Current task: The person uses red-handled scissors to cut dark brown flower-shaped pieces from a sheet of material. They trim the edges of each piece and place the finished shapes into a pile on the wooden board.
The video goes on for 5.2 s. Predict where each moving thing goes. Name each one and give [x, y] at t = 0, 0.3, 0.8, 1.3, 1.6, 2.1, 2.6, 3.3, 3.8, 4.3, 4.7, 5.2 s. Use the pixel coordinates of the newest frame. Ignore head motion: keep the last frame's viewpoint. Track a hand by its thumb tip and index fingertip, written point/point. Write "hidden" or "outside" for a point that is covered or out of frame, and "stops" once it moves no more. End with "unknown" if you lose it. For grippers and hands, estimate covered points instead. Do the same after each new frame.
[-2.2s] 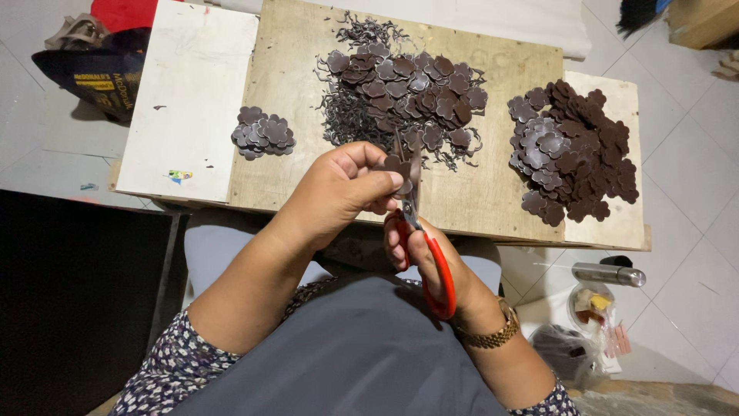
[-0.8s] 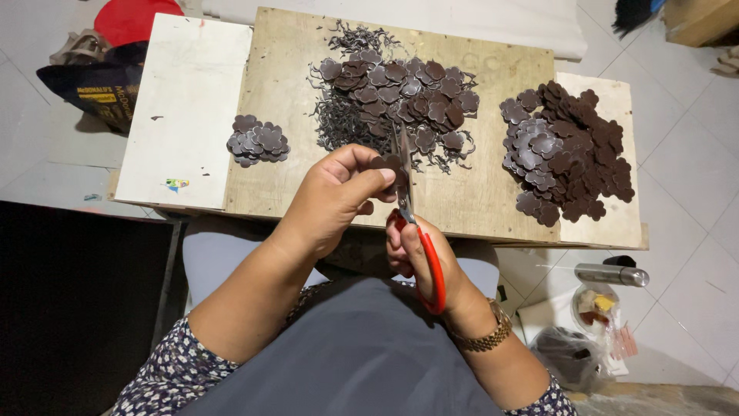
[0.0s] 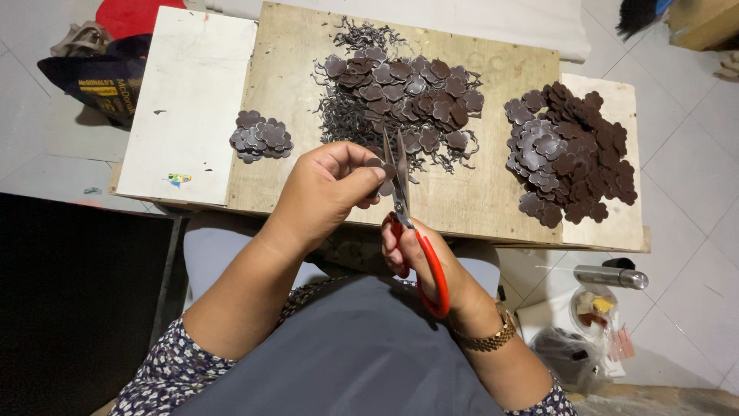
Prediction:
red-handled scissors: [405, 220] [404, 218] [402, 218] [409, 214] [412, 210] [434, 202] [448, 204] [568, 217] [573, 213] [488, 187] [411, 153] [409, 118]
dark brown flower-shaped piece: [382, 177] [381, 178] [376, 178] [369, 165] [374, 164] [264, 149] hidden hidden hidden hidden hidden hidden
left hand: [379, 170]/[379, 169] [379, 171]/[380, 169] [374, 168]/[375, 168] [377, 178]/[380, 152] [373, 180]/[385, 146] [285, 137]/[277, 139] [300, 159]/[256, 123] [320, 188]/[310, 166] [374, 197]/[334, 140] [376, 181]/[358, 148] [383, 164]/[370, 147] [383, 118]/[375, 117]
right hand: [404, 231]/[389, 248] [404, 231]/[390, 247] [405, 230]/[396, 253] [409, 224]/[396, 244] [415, 219]/[398, 240] [429, 203]/[420, 224] [427, 214]/[433, 227] [539, 214]/[568, 223] [547, 213]/[572, 223] [466, 195]/[482, 191] [393, 164]/[412, 158] [390, 131]/[402, 124]

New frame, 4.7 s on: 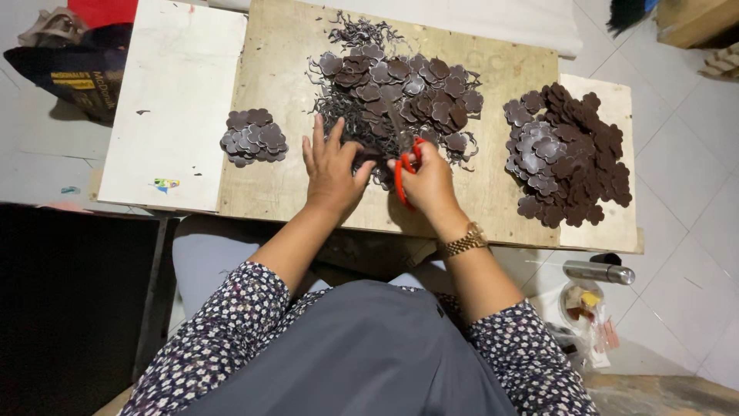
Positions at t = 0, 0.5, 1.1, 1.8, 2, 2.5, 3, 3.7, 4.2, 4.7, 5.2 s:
red-handled scissors: [405, 150] [404, 115] [432, 118] [492, 127] [488, 136] [474, 151] [489, 164] [473, 164] [456, 175] [407, 209] [407, 209]
dark brown flower-shaped piece: [366, 158] [373, 149] [382, 136] [410, 134] [406, 143] [402, 152] [410, 161] [402, 169] [394, 153] [380, 142] [385, 145]
left hand: [377, 162]/[364, 145] [378, 116]/[369, 115] [380, 132]/[387, 122] [380, 145]/[375, 112] [391, 151]/[390, 124] [385, 151]/[391, 139] [400, 166]/[395, 133] [383, 150]/[421, 148] [384, 154]/[386, 153] [377, 147]/[370, 142] [381, 155]/[375, 147]
right hand: [387, 162]/[406, 155] [384, 128]/[397, 121] [402, 130]/[416, 131] [435, 143]/[453, 146] [429, 154]/[449, 155] [427, 165]/[436, 169] [422, 172]/[444, 171] [421, 176]/[439, 176] [412, 186]/[426, 176] [386, 220]/[378, 217] [387, 221]/[379, 219]

